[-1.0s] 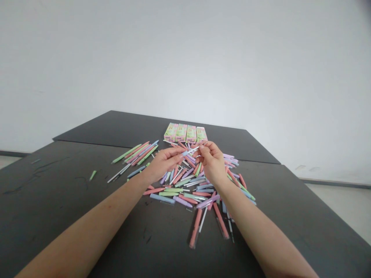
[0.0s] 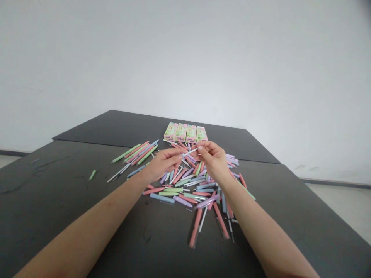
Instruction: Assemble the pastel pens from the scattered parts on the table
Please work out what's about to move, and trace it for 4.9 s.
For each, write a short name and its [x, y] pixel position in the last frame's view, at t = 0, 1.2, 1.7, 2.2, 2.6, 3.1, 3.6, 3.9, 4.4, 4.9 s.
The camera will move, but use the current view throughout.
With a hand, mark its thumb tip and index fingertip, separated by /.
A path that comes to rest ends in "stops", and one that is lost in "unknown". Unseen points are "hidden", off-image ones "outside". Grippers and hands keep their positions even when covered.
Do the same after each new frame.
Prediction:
blue pen barrel: hidden hidden hidden hidden hidden hidden [207, 148] [207, 144] [208, 140] [211, 139]
left hand: [183, 158]/[187, 154] [187, 160]/[188, 163] [187, 159]/[187, 164] [185, 159]/[184, 164] [185, 158]/[182, 164] [184, 158]/[184, 163] stops
right hand: [199, 148]/[197, 146] [195, 150]/[193, 150] [198, 149]/[195, 148] [201, 154]/[198, 156] [199, 178]/[195, 181] [198, 176]/[196, 177] [208, 146]/[206, 141] [209, 142]/[209, 140] [212, 140]/[213, 137] [214, 140]/[215, 136]

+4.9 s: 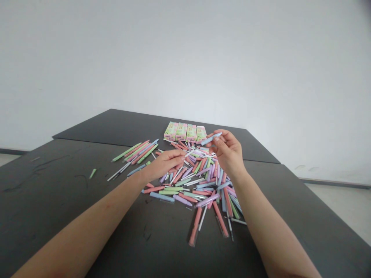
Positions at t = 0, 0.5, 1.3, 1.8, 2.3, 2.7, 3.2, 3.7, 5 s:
blue pen barrel: [212, 138] [207, 141] [195, 151] [194, 154] [194, 155] [192, 157] stops
right hand: [215, 139]/[216, 135] [212, 141]/[212, 137] [197, 152]/[198, 147] [195, 156]/[197, 152] [194, 156]/[196, 155] [194, 153]/[198, 163] [196, 159]/[196, 157] [197, 161]/[195, 156] [193, 159]/[194, 162]

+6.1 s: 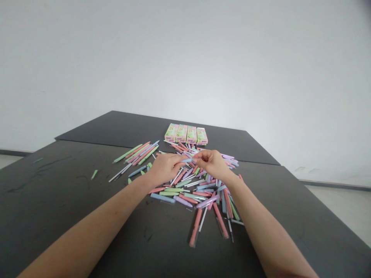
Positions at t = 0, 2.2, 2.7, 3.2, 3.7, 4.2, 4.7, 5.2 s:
green pen tip section: [94, 175] [84, 181] hidden hidden hidden hidden hidden hidden
left hand: [182, 162]/[188, 159] [183, 178]/[188, 180] [165, 144]/[172, 143] [161, 148]/[166, 147] [150, 169]/[154, 170] [152, 174]/[155, 176] [158, 173]/[158, 174] [165, 164]/[165, 169]
right hand: [193, 161]/[192, 162] [92, 179]/[90, 181] unknown

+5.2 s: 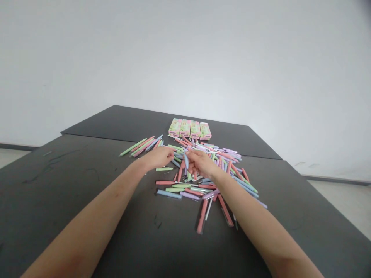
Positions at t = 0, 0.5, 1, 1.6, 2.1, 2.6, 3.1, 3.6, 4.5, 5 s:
blue pen cap: [169, 194] [169, 194] [169, 194] [169, 194] [169, 194] [169, 194] [179, 168] [187, 153] [170, 142] hidden
left hand: [172, 157]/[171, 162] [169, 163]/[174, 161] [169, 161]/[171, 162] [168, 163]/[168, 165] [171, 162]/[171, 163] [174, 161]/[176, 163] [181, 152]/[182, 155] [187, 146]/[187, 147] [166, 134]/[168, 130] [163, 144]/[166, 145]
right hand: [184, 153]/[187, 161] [200, 162]/[200, 163] [192, 158]/[189, 157] [191, 156]/[190, 157] [200, 161]/[198, 161] [183, 200]/[181, 197] [187, 176]/[188, 179] [191, 176]/[192, 176] [188, 185]/[185, 186] [188, 168]/[182, 171]

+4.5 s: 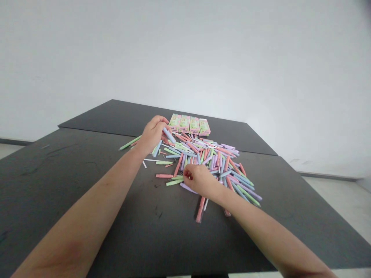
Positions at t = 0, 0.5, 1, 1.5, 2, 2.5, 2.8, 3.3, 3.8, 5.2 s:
left hand: [167, 127]/[168, 123] [162, 138]/[165, 139] [159, 151]/[162, 150] [157, 151]/[159, 150] [156, 152]/[158, 151] [161, 154]/[157, 156] [164, 155]/[163, 156] [171, 148]/[174, 149] [162, 129]/[165, 128] [158, 127]/[163, 126]
right hand: [188, 178]/[185, 179] [187, 161]/[182, 164] [183, 156]/[179, 156] [182, 156]/[178, 156] [176, 158]/[175, 160] [182, 161]/[181, 163] [183, 162]/[181, 163] [185, 158]/[180, 159] [179, 154]/[172, 154] [174, 165]/[169, 167]

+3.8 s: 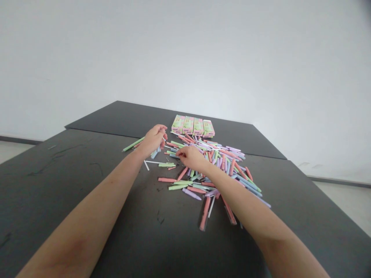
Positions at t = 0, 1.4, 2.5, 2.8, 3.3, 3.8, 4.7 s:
blue pen barrel: [156, 151] [154, 152] [161, 143] [162, 144] [158, 143] [163, 146] [163, 146]
left hand: [165, 131]/[168, 130] [162, 129]/[166, 128] [159, 151]/[160, 147] [158, 152]/[156, 153] [158, 142]/[155, 145] unknown
right hand: [182, 157]/[176, 157] [177, 168]/[173, 170] [183, 163]/[181, 160] [189, 163]/[184, 162] [188, 157]/[184, 157] [181, 158]/[181, 159] [193, 156]/[191, 157]

